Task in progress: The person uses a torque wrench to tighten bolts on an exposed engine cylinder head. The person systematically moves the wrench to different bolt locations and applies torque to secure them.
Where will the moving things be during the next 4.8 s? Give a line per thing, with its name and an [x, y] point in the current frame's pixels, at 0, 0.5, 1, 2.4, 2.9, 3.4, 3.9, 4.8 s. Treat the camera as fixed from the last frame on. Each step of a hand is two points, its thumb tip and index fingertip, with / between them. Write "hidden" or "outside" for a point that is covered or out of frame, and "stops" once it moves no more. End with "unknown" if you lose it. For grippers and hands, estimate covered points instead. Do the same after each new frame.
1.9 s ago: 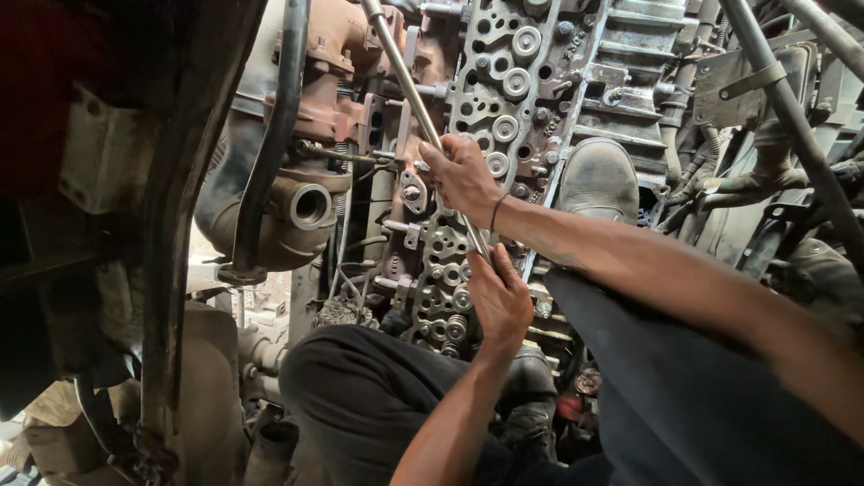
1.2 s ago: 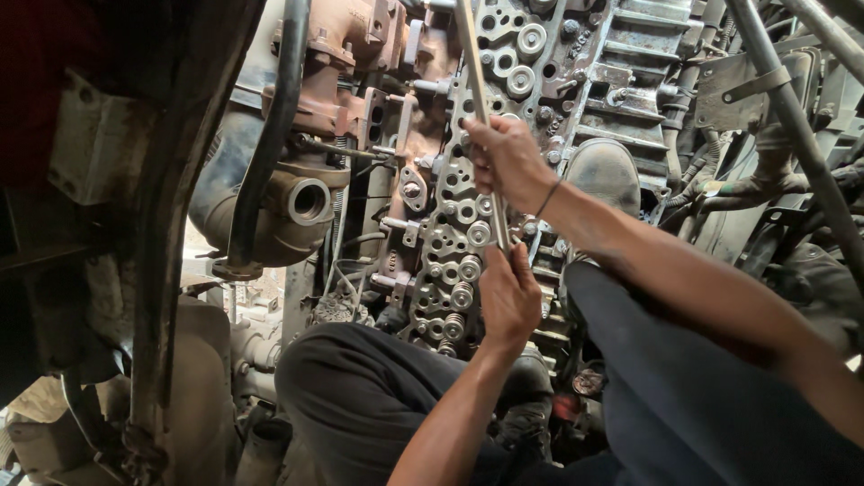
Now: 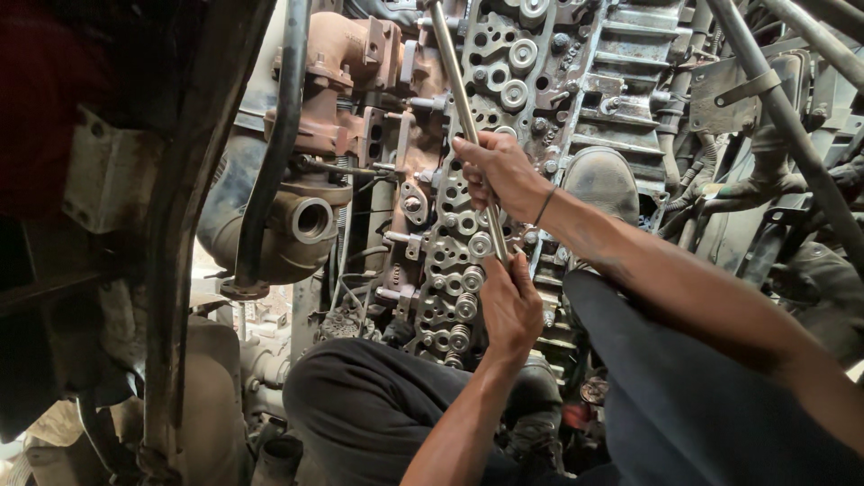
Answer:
long steel torque wrench: [468, 130] [466, 130] [477, 129] [504, 119] [503, 118] [491, 123] [480, 120] [423, 116]
left hand: [519, 254]/[514, 262] [517, 255]/[508, 256] [520, 254]/[515, 267] [534, 255]/[521, 268] [534, 253]/[521, 266] [526, 253]/[519, 267] [515, 254]/[519, 270] [436, 248]/[438, 261]
right hand: [455, 141]/[468, 160] [453, 141]/[468, 163] [462, 140]/[476, 162] [489, 125]/[497, 146] [486, 124]/[494, 146] [475, 132]/[484, 152] [472, 124]/[476, 153] [406, 128]/[409, 140]

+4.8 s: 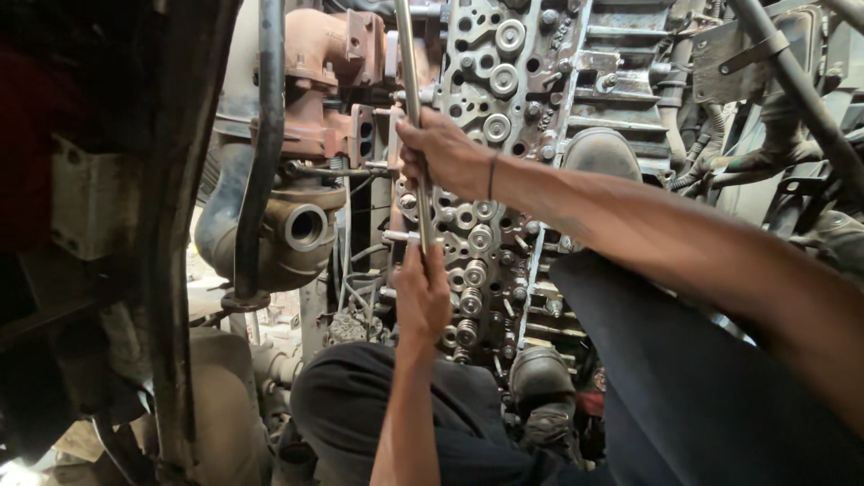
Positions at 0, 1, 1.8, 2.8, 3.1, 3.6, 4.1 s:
long steel torque wrench: [413, 111] [347, 119] [379, 101] [437, 93] [510, 86] [503, 103] [512, 113]
left hand: [437, 246]/[440, 259] [407, 238]/[408, 248] [436, 229]/[426, 242] [457, 233]/[442, 240] [478, 246]/[453, 247] stops
right hand: [397, 124]/[401, 137] [346, 173]/[348, 159] [383, 158]/[389, 162] [414, 143]/[425, 152] [491, 91]/[491, 127] [502, 13]/[521, 45] [532, 10]/[537, 54]

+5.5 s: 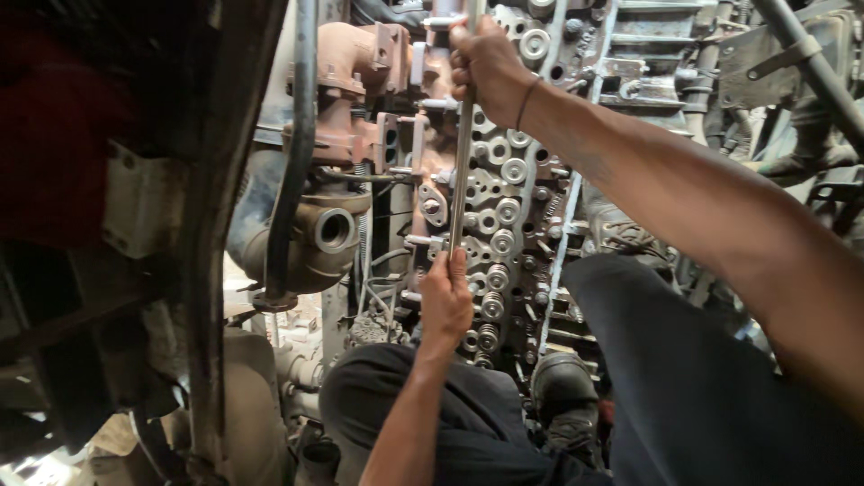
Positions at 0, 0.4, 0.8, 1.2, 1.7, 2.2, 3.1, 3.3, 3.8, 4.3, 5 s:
long steel torque wrench: [467, 115] [403, 119] [391, 124] [385, 135] [390, 145] [400, 153] [413, 141] [416, 137] [409, 140] [389, 145] [412, 145]
left hand: [459, 250]/[461, 269] [441, 250]/[444, 261] [439, 250]/[452, 270] [444, 255]/[456, 270] [446, 262]/[458, 273] [455, 270]/[465, 278] [475, 248]/[474, 259] [474, 246]/[471, 251] [469, 255]/[474, 264] [445, 262]/[446, 272] [446, 262]/[457, 279]
right hand: [453, 32]/[455, 35] [370, 74]/[373, 58] [362, 95]/[364, 81] [349, 112]/[347, 93] [356, 102]/[368, 109] [370, 100]/[379, 118] [380, 84]/[388, 103] [383, 75]/[399, 99] [372, 91]/[370, 111] [354, 101]/[369, 120] [383, 83]/[394, 103]

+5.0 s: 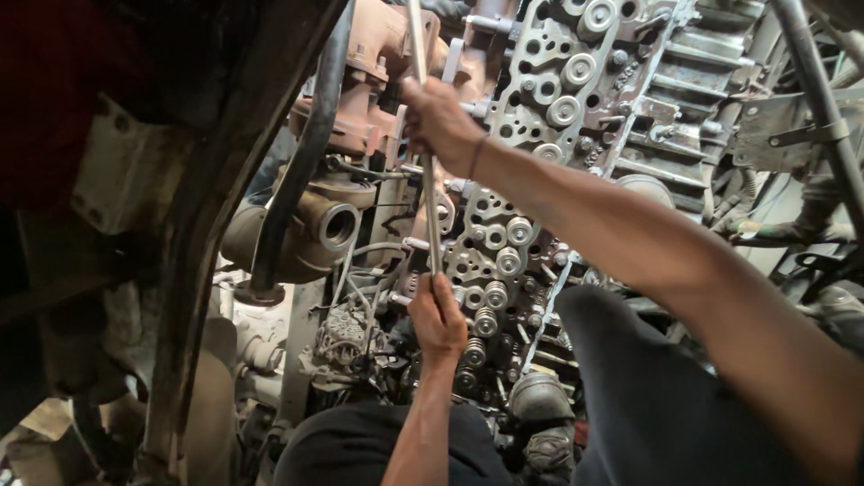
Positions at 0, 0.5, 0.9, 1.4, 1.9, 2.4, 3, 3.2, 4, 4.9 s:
long steel torque wrench: [427, 149] [443, 152] [450, 146] [455, 146] [524, 149] [526, 134] [538, 130] [543, 129] [619, 131] [618, 128]
left hand: [444, 275]/[451, 292] [456, 277]/[458, 289] [467, 272]/[464, 286] [469, 271]/[464, 286] [492, 278]/[477, 289] [499, 277]/[479, 286] [508, 271]/[488, 281] [512, 268]/[492, 277] [530, 272]/[507, 270] [531, 275]/[505, 265]
right hand: [407, 78]/[414, 101] [421, 77]/[436, 103] [429, 86]/[440, 103] [434, 83]/[452, 100] [535, 83]/[532, 103] outside/[551, 31] outside/[571, 20] outside/[581, 11] outside/[702, 42] outside/[691, 47]

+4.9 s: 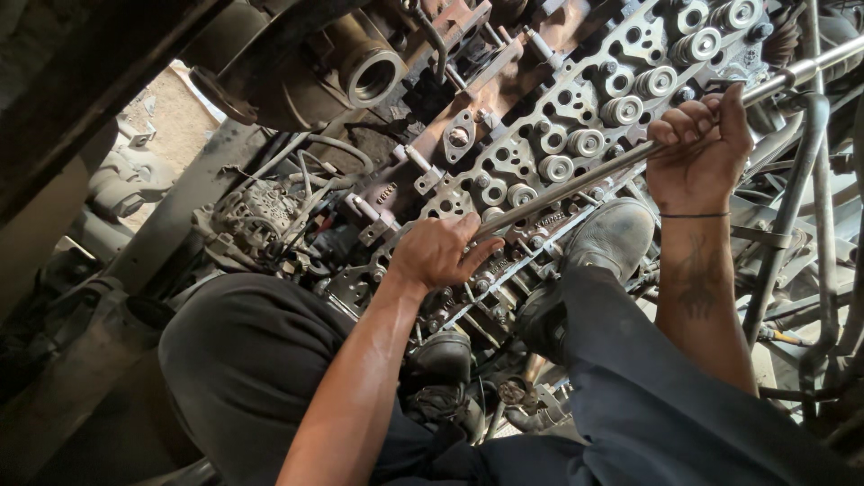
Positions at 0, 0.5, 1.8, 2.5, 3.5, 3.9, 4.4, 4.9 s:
long steel torque wrench: [637, 154] [637, 185] [624, 191] [500, 76] [467, 55] [458, 55] [451, 61] [462, 51]
left hand: [498, 244]/[472, 225] [503, 252]/[473, 238] [478, 245]/[454, 245] [422, 213]/[415, 233] [421, 211]/[416, 228] [421, 208]/[418, 228] [417, 211]/[414, 228] [425, 207]/[417, 223]
right hand: [747, 89]/[717, 122] [752, 135]/[724, 159] [721, 149]/[690, 171] outside outside outside outside outside

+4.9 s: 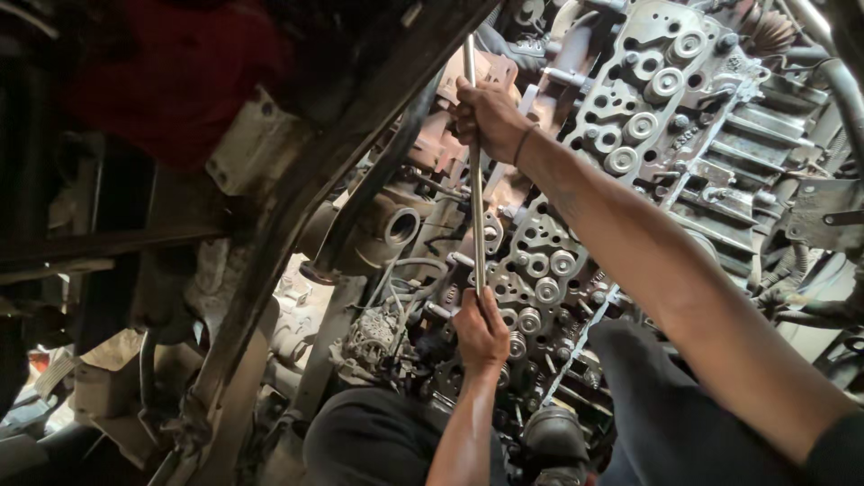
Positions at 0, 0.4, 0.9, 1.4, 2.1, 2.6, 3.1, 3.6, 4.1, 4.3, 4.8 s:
long steel torque wrench: [475, 162] [480, 163] [484, 164] [485, 165] [488, 164] [492, 163] [492, 162] [493, 161] [495, 161] [499, 160] [572, 169]
left hand: [488, 289]/[489, 304] [490, 286]/[492, 299] [493, 283]/[496, 298] [496, 282]/[499, 291] [499, 282]/[499, 289] [501, 281]/[501, 291] [501, 281]/[502, 291] [504, 280]/[503, 290] [505, 279]/[504, 292] [505, 280]/[503, 290] [527, 288]/[517, 298]
right hand: [458, 77]/[468, 100] [463, 77]/[471, 96] [464, 77]/[478, 94] [463, 76]/[478, 92] [469, 76]/[484, 92] [474, 72]/[486, 91] [475, 72]/[485, 91] [475, 72]/[487, 89] [479, 72]/[485, 87] [489, 69]/[496, 84] [596, 71]/[594, 91]

